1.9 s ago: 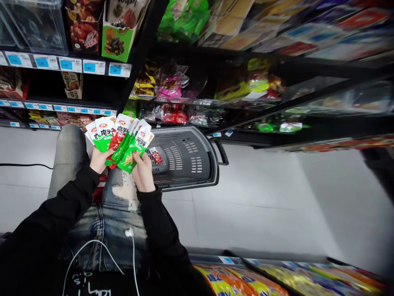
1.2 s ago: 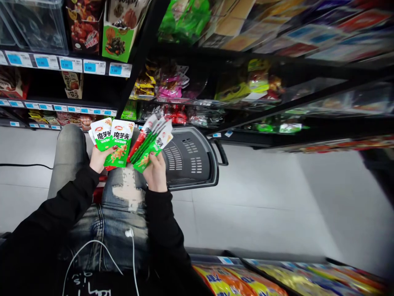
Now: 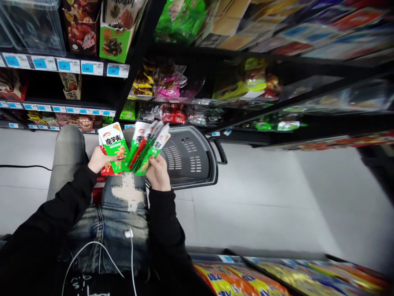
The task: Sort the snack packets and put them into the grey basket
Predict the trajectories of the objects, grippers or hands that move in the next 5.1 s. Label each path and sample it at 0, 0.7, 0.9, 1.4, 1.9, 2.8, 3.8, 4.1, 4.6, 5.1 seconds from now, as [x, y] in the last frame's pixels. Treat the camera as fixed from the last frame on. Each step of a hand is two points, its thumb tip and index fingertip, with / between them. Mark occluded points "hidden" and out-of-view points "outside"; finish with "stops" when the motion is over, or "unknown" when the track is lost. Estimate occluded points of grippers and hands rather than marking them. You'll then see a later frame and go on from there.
bunch of green and red snack packets: [129, 148] [156, 144] [160, 147] [126, 146] [117, 143] [118, 153] [119, 152] [117, 153] [121, 152] [124, 152]
left hand: [122, 160]/[119, 149] [111, 149]/[110, 142] [112, 147]/[108, 139] [115, 146]/[112, 139] [132, 170]/[114, 140] [112, 160]/[117, 152] [119, 158]/[117, 148] stops
right hand: [148, 156]/[149, 152] [157, 153]/[156, 150] [160, 154]/[160, 152] [126, 155]/[131, 147] [121, 160]/[124, 147] [125, 156]/[131, 151] [138, 151]/[142, 149] [148, 151]/[149, 149] [131, 154]/[135, 152] [142, 152]/[146, 149]

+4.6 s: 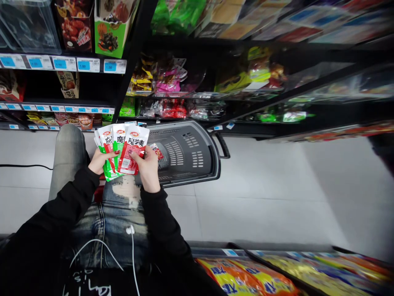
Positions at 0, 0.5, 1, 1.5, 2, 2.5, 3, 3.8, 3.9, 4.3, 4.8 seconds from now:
left hand: [121, 153]/[117, 145] [119, 154]/[115, 145] [119, 155]/[116, 145] [120, 159]/[118, 149] [120, 155]/[117, 148] [119, 153]/[115, 146] [116, 152]/[115, 146] [116, 150]/[113, 140] [116, 149]/[112, 140] [117, 147]/[114, 137] [115, 148]/[111, 140]
right hand: [130, 151]/[135, 150] [142, 149]/[145, 145] [146, 149]/[147, 145] [142, 150]/[143, 147] [129, 153]/[131, 150] [149, 150]/[150, 145] [129, 151]/[132, 145] [148, 150]/[149, 145] [142, 151]/[143, 146] [132, 151]/[136, 145] [150, 150]/[151, 147]

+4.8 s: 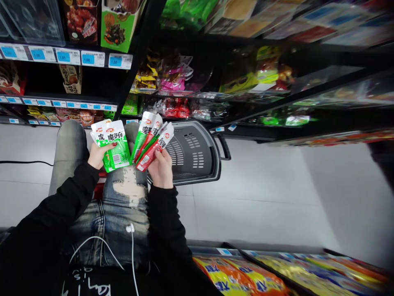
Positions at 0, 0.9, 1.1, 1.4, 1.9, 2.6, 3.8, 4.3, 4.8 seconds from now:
bunch of green and red snack packets: [126, 145] [130, 145] [126, 145] [127, 145] [135, 145] [132, 144] [129, 147] [130, 148] [133, 148]
green snack packet: hidden hidden hidden hidden hidden hidden [121, 138] [120, 136] [148, 88]
left hand: [118, 145]/[113, 137] [121, 150]/[117, 140] [121, 150]/[116, 140] [118, 144]/[116, 140] [117, 144]/[113, 138] [123, 148]/[119, 139] [129, 162]/[125, 144] [127, 164]/[127, 145] [127, 164]/[126, 149]
right hand: [152, 148]/[153, 146] [152, 147]/[154, 146] [141, 148]/[144, 143] [138, 149]/[143, 143] [150, 148]/[152, 147] [142, 149]/[146, 143] [119, 124]/[123, 122] [125, 114]/[122, 117] [173, 72]/[166, 76]

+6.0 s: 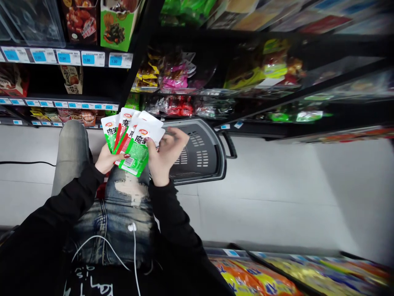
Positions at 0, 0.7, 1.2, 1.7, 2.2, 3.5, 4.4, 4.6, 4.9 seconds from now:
bunch of green and red snack packets: [128, 140] [123, 142] [122, 141] [120, 142] [130, 141] [132, 141] [129, 143] [127, 143] [125, 143]
green snack packet: [140, 150] [137, 148] [141, 145] [134, 148] [151, 145] [160, 145] [149, 147] [143, 148] [142, 149]
left hand: [130, 157]/[125, 141] [127, 155]/[123, 145] [124, 149]/[119, 139] [125, 150]/[119, 141] [126, 151]/[121, 139] [122, 150]/[119, 141] [127, 156]/[121, 144] [127, 155]/[122, 144] [126, 152]/[121, 140]
right hand: [147, 139]/[165, 128] [132, 149]/[134, 148] [141, 143]/[142, 143] [129, 148]/[135, 146] [149, 143]/[154, 139] [162, 144]/[162, 140] [147, 144]/[148, 140] [142, 147]/[144, 143] [140, 148]/[141, 144]

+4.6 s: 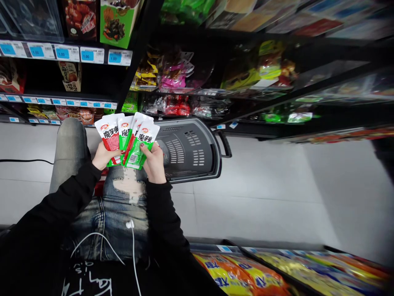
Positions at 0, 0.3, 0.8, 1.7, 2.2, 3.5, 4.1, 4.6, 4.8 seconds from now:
bunch of green and red snack packets: [126, 141] [124, 141] [129, 141] [127, 140] [132, 139] [142, 137] [127, 140] stops
green snack packet: [142, 146] [140, 147] [146, 147] [139, 147] [150, 143] [156, 143] [137, 145] stops
left hand: [126, 153]/[120, 141] [124, 149]/[120, 138] [125, 153]/[120, 142] [121, 146]/[120, 139] [118, 143]/[117, 138] [115, 137]/[113, 134] [121, 142]/[118, 135] [128, 152]/[126, 141] [131, 157]/[127, 139]
right hand: [141, 144]/[142, 141] [138, 146]/[139, 142] [144, 146]/[145, 142] [137, 147]/[140, 140] [150, 144]/[151, 139] [155, 145]/[158, 137] [134, 146]/[140, 138] [134, 147]/[137, 140] [134, 146]/[137, 137]

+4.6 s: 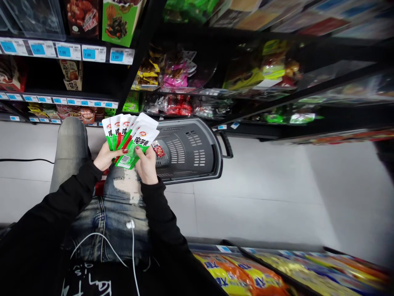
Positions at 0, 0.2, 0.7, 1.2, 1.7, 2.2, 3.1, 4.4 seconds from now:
red snack packet: hidden hidden hidden hidden hidden hidden [203, 97] [139, 164]
left hand: [129, 152]/[127, 140] [132, 157]/[127, 139] [128, 151]/[124, 137] [128, 151]/[125, 137] [129, 154]/[124, 136] [126, 152]/[120, 134] [127, 153]/[123, 136] [130, 164]/[130, 145]
right hand: [135, 147]/[138, 140] [135, 146]/[138, 137] [133, 144]/[140, 134] [135, 144]/[140, 136] [135, 143]/[137, 135] [158, 135]/[166, 124] [263, 77]/[243, 83] [126, 121]/[127, 114]

